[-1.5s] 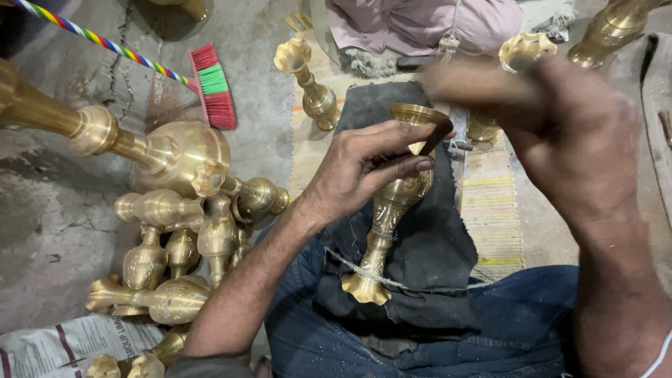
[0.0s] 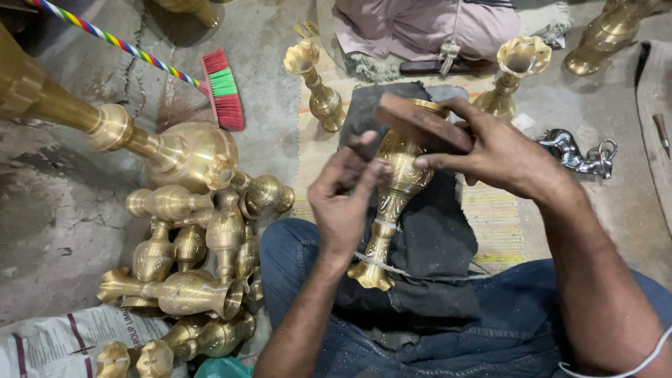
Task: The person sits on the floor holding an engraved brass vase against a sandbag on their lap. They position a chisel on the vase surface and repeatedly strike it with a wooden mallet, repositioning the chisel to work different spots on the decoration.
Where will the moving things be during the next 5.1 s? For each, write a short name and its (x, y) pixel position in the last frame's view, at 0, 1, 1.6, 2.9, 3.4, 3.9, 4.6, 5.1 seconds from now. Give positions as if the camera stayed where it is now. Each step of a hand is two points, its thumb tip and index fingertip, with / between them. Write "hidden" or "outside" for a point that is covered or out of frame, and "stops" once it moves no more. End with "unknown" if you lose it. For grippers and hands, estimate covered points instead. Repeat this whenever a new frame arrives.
small dark metal chisel: (357, 160) (416, 163) (433, 166) (430, 161) (433, 153) (433, 152) (431, 158) (430, 157)
wooden block mallet: (430, 127) (470, 125) (523, 124) (504, 124) (520, 103) (500, 114) (490, 125) (491, 122)
left hand: (378, 165)/(367, 136) (425, 177)/(417, 155) (431, 185)/(429, 156) (432, 181)/(427, 150) (429, 179)/(429, 142) stops
right hand: (419, 166)/(439, 111) (490, 132)/(483, 87) (507, 121)/(528, 97) (507, 130)/(532, 101) (509, 129)/(536, 100) (511, 128)/(531, 100) (514, 130)/(527, 88) (516, 125)/(531, 101)

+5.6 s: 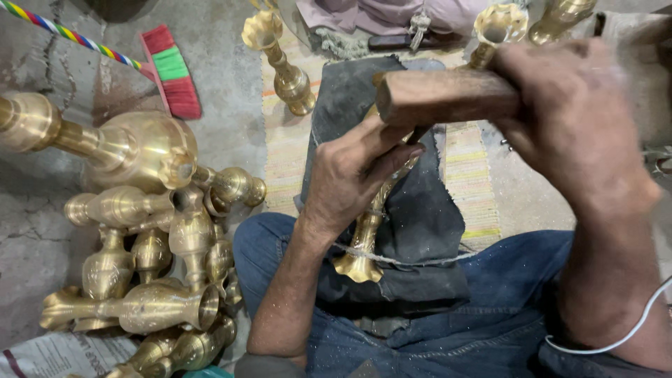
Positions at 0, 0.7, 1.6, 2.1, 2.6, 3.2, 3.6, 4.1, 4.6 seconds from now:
small dark metal chisel: (416, 136) (421, 131) (409, 143) (411, 142) (413, 140) (360, 124) (366, 133) hidden hidden
wooden block mallet: (472, 96) (484, 81) (461, 104) (474, 103) (500, 74) (471, 82) (439, 75) (480, 117) (458, 103)
left hand: (416, 156)/(416, 120) (415, 161)/(415, 122) (409, 161)/(401, 132) (414, 164)/(414, 131) (410, 166)/(412, 126) (375, 146)/(375, 132) (384, 155)/(381, 131) (414, 176)/(422, 143) (390, 158)/(388, 128)
right hand: (491, 92)/(509, 73) (485, 97)/(506, 73) (486, 100)/(510, 78) (504, 106)/(520, 77) (504, 106)/(512, 77) (464, 92)/(488, 69) (424, 123)/(447, 69) (497, 112)/(513, 85) (456, 115)/(482, 77)

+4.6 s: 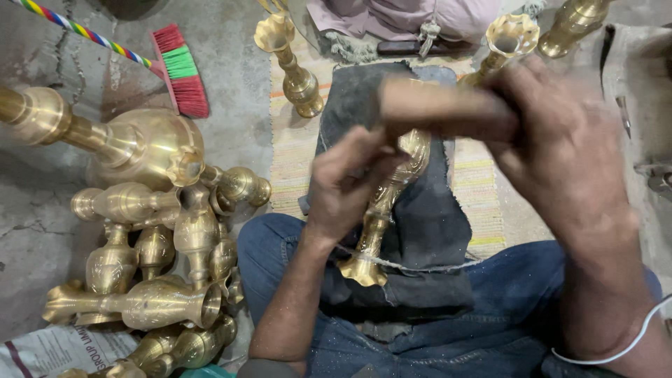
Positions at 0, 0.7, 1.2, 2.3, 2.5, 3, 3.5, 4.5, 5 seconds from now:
small dark metal chisel: hidden (405, 139) (411, 144) (407, 151) (407, 150) (411, 141) (409, 150) (315, 121) (272, 108)
wooden block mallet: (467, 111) (451, 79) (487, 102) (476, 113) (476, 111) (549, 67) (469, 112) (465, 123) (478, 63)
left hand: (397, 163)/(396, 134) (411, 163)/(403, 130) (412, 163)/(406, 128) (412, 162)/(407, 129) (412, 165)/(411, 132) (409, 164)/(407, 125) (413, 167)/(410, 133) (405, 170)/(409, 147) (287, 115)/(269, 88)
right hand: (464, 123)/(492, 86) (447, 125)/(464, 79) (496, 117)/(516, 81) (495, 106)/(518, 86) (512, 103)/(528, 92) (488, 103)/(506, 97) (488, 106)/(505, 75) (498, 120)/(515, 94) (452, 104)/(486, 50)

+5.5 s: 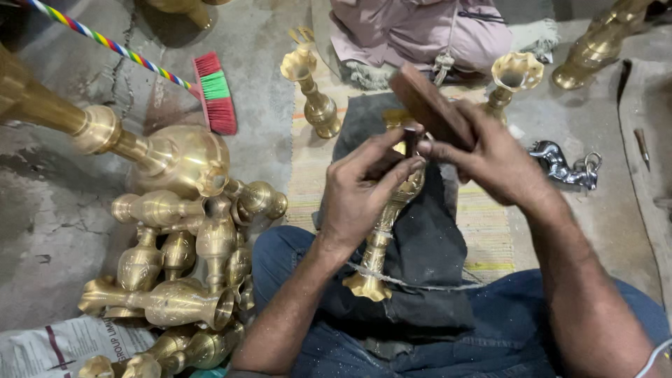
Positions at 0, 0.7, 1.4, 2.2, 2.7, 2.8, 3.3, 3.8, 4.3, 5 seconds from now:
wooden block mallet: (439, 113) (459, 102) (457, 100) (456, 98) (486, 78) (454, 118) (465, 86) (440, 121) (444, 122) (448, 120)
left hand: (412, 169)/(407, 129) (410, 171)/(409, 136) (410, 175)/(406, 140) (411, 173)/(407, 142) (411, 174)/(406, 139) (410, 174)/(404, 147) (409, 173)/(405, 140) (412, 179)/(408, 148) (411, 179)/(405, 165) (408, 176)/(405, 157)
right hand: (426, 152)/(446, 112) (480, 113)/(489, 85) (474, 131)/(487, 98) (466, 118)/(483, 89) (470, 124)/(478, 92) (475, 118)/(483, 96) (467, 117)/(483, 92) (464, 127)/(478, 101) (464, 123)/(474, 95) (472, 122)/(487, 93)

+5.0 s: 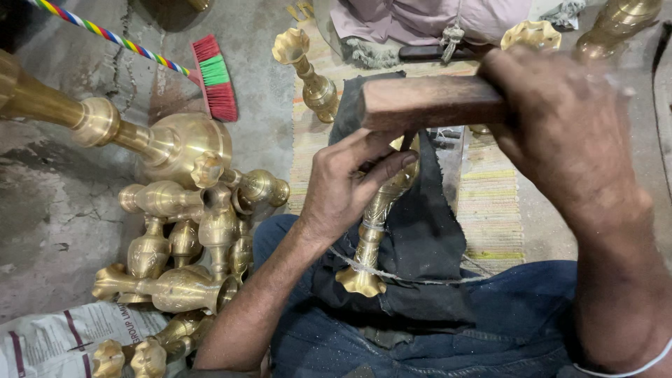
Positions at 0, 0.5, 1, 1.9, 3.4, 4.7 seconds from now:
small dark metal chisel: (407, 141) (411, 139) (411, 135) (410, 134) (420, 141) (423, 137)
wooden block mallet: (452, 102) (451, 98) (500, 58) (462, 90) (560, 65) (517, 83)
left hand: (408, 164)/(406, 144) (409, 167)/(403, 132) (406, 165)/(408, 125) (407, 161)/(405, 123) (410, 168)/(418, 126) (413, 166)/(421, 127)
right hand: (479, 103)/(495, 71) (470, 103)/(488, 69) (477, 98)/(493, 72) (476, 92)/(502, 69) (501, 101)/(523, 93) (500, 102)/(517, 87)

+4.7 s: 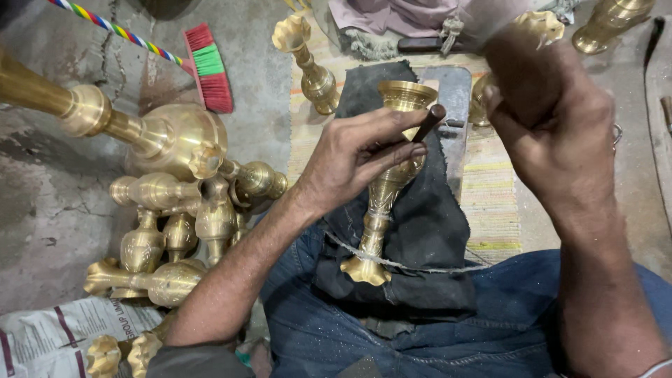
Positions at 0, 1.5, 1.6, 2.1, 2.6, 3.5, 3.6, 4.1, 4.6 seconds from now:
engraved brass vase: (386, 184) (386, 184) (386, 184) (386, 184) (386, 184) (397, 174) (394, 177) (393, 189) (393, 189)
small dark metal chisel: (425, 127) (431, 125) (432, 127) (427, 133) (426, 130) (422, 254) (447, 269) (399, 110) (419, 117)
wooden block mallet: (520, 73) (497, 77) (523, 66) (479, 98) (480, 94) (427, 109) (421, 113) (447, 75) (472, 76)
left hand: (415, 156)/(424, 117) (418, 156)/(431, 119) (421, 157)/(432, 118) (419, 158)/(433, 120) (422, 155)/(423, 128) (447, 275)/(451, 250) (458, 281)/(463, 252) (398, 139)/(397, 101) (410, 144)/(416, 106)
right hand: (502, 92)/(520, 77) (496, 90)/(516, 64) (487, 99)/(505, 81) (502, 94)/(519, 83) (491, 89)/(515, 66) (399, 150)/(416, 85) (398, 153)/(414, 88) (430, 116)/(454, 92) (488, 104)/(495, 64)

